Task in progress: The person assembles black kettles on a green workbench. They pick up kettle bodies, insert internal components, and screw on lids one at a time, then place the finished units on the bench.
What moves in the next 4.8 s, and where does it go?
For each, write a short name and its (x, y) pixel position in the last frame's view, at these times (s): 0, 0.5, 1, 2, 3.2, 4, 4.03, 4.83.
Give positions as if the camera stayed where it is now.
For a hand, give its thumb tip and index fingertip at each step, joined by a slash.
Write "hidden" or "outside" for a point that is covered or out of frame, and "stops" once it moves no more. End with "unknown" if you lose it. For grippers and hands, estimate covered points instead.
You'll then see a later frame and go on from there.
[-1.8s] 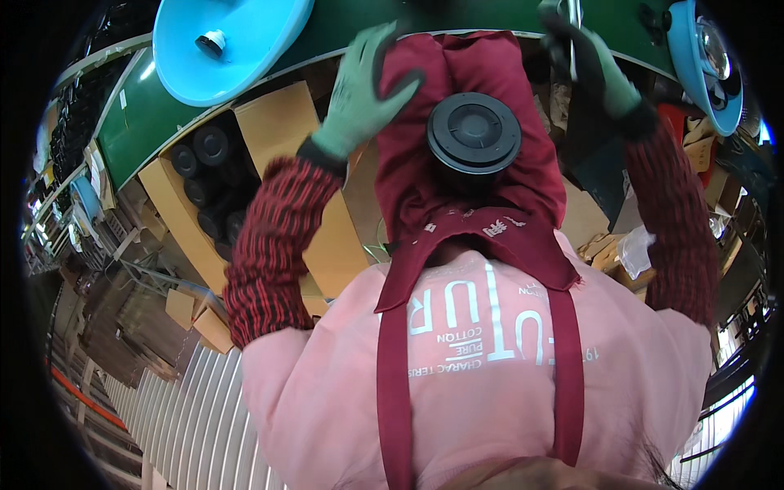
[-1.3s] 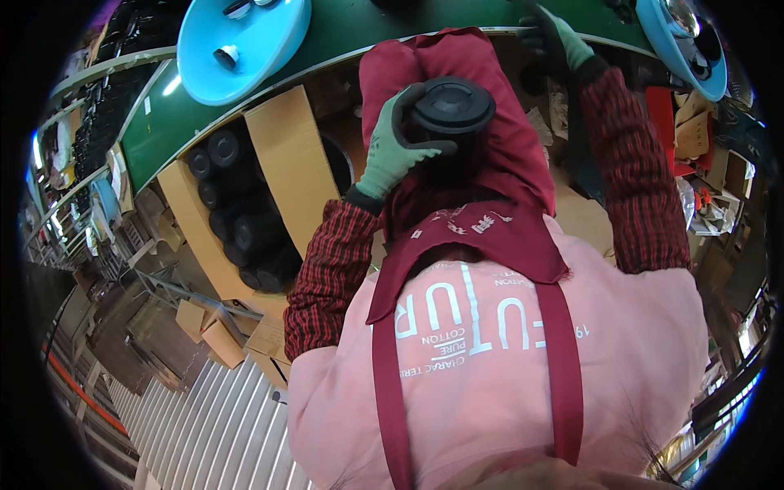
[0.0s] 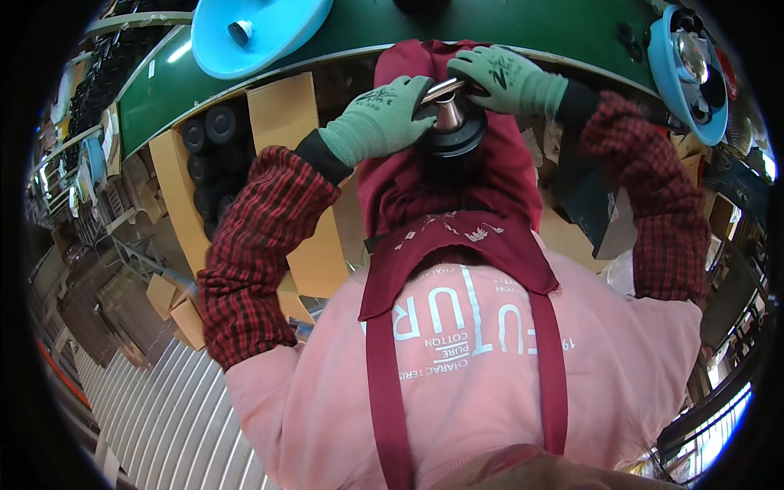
black kettle body: (450, 137) (445, 155) (444, 125) (397, 61) (370, 13) (368, 14) (367, 15) (359, 11)
metal T-handle wrench: (446, 98) (439, 137) (482, 118) outside stops
black and white kettle lid: (240, 33) (240, 33) (240, 33) (240, 33) (261, 27) outside outside outside
left hand: (426, 116)/(424, 87) (423, 148)/(437, 114) (479, 87)/(500, 78) (313, 61)/(362, 48) (267, 36)/(240, 22) outside outside (344, 19)/outside
right hand: (467, 94)/(451, 71) (465, 150)/(482, 140) (483, 124)/(516, 136) (462, 99)/(457, 53) (390, 40)/(399, 12) (383, 38)/(394, 11) (382, 39)/(393, 12) (369, 39)/(382, 10)

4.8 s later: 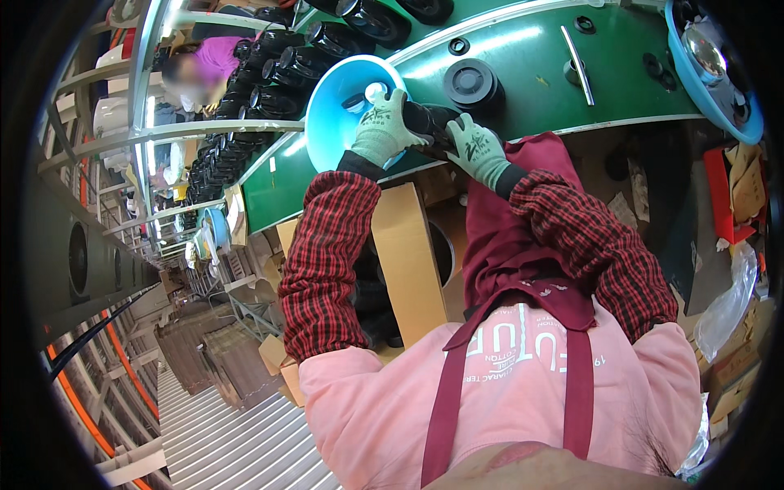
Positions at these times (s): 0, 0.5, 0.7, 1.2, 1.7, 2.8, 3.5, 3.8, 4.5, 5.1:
black kettle body: (437, 127) (434, 130) (433, 132) (440, 139) (447, 151) outside stops
black and white kettle lid: (416, 118) (413, 121) (416, 118) (436, 128) (441, 140) outside stops
black kettle body: hidden hidden hidden hidden hidden outside (553, 79) (498, 216) (443, 239) (422, 240)
round black base cap: (469, 81) (469, 81) (469, 81) (469, 81) (469, 81) (469, 81) (469, 81) (469, 81) (456, 88) (433, 182)
left hand: (424, 144)/(402, 95) (416, 137)/(408, 73) (419, 126)/(408, 89) (421, 147)/(423, 107) (418, 165)/(435, 122) (493, 193)/(495, 173) (499, 163)/(490, 138) (482, 246)/(484, 216) (451, 257)/(445, 233) (450, 250)/(442, 222)
right hand: (449, 153)/(452, 127) (451, 154)/(453, 126) (450, 155)/(451, 128) (459, 153)/(458, 128) (467, 158)/(456, 135) outside (605, 101)/(593, 64) (546, 230)/(541, 193) (457, 102)/(449, 59) (457, 191)/(434, 122)

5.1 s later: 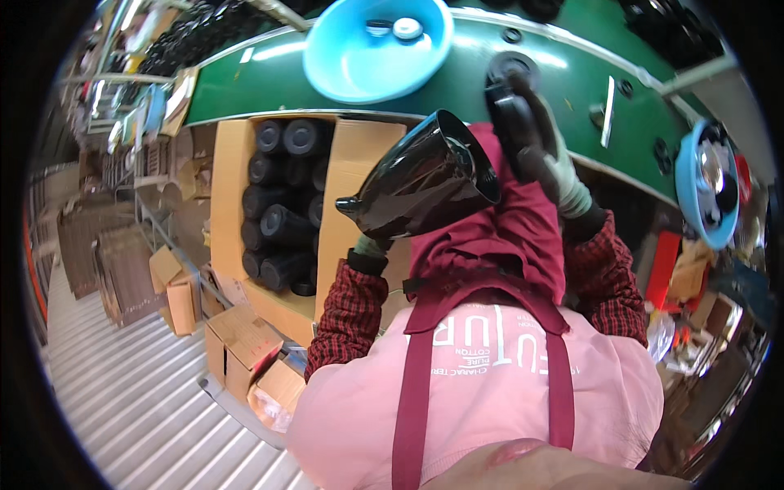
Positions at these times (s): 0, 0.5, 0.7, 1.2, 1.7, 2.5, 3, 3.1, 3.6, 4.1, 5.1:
black kettle body: (419, 179) (432, 204) (431, 204) (439, 224) (463, 197) (492, 211) (476, 215) (488, 210) (497, 223) (499, 212) (532, 231)
round black base cap: (511, 125) (507, 187) (516, 183) (520, 208) (539, 172) (567, 204) (556, 201) (563, 194) (566, 209) (572, 199) hidden
left hand: (442, 202)/(453, 170) (402, 208)/(429, 177) (392, 202)/(402, 175) (421, 224)/(425, 194) (435, 207)/(436, 173) (423, 186)/(432, 159) (428, 189)/(437, 180) (423, 182)/(438, 179) (463, 216)/(464, 185) (455, 199)/(451, 177) (528, 287)/(522, 244)
right hand: (514, 146)/(514, 78) (494, 218)/(498, 139) (515, 215)/(504, 136) (499, 257)/(499, 157) (546, 197)/(533, 137) (563, 168)/(542, 144) (576, 174)/(535, 152) (561, 179)/(532, 150) (563, 180)/(528, 162) (551, 193)/(546, 156) (528, 213)/(512, 190)

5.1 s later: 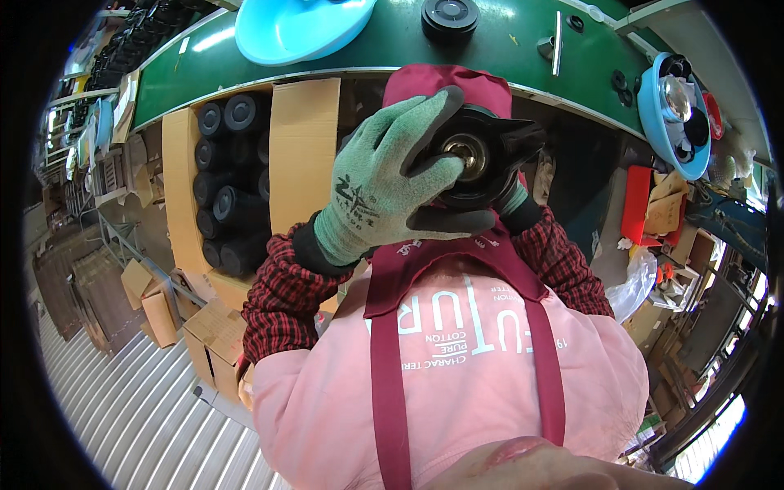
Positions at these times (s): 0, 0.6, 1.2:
metal T-handle wrench: (554, 44) (554, 44) (478, 77)
black kettle body: (472, 157) (477, 135) (454, 138)
round black base cap: hidden (472, 105) (454, 121)
left hand: (475, 220)/(454, 166) (428, 184)/(417, 129) (430, 115)/(407, 60)
right hand: (471, 146)/(450, 126) (471, 107)/(461, 77) (512, 89)/(506, 73)

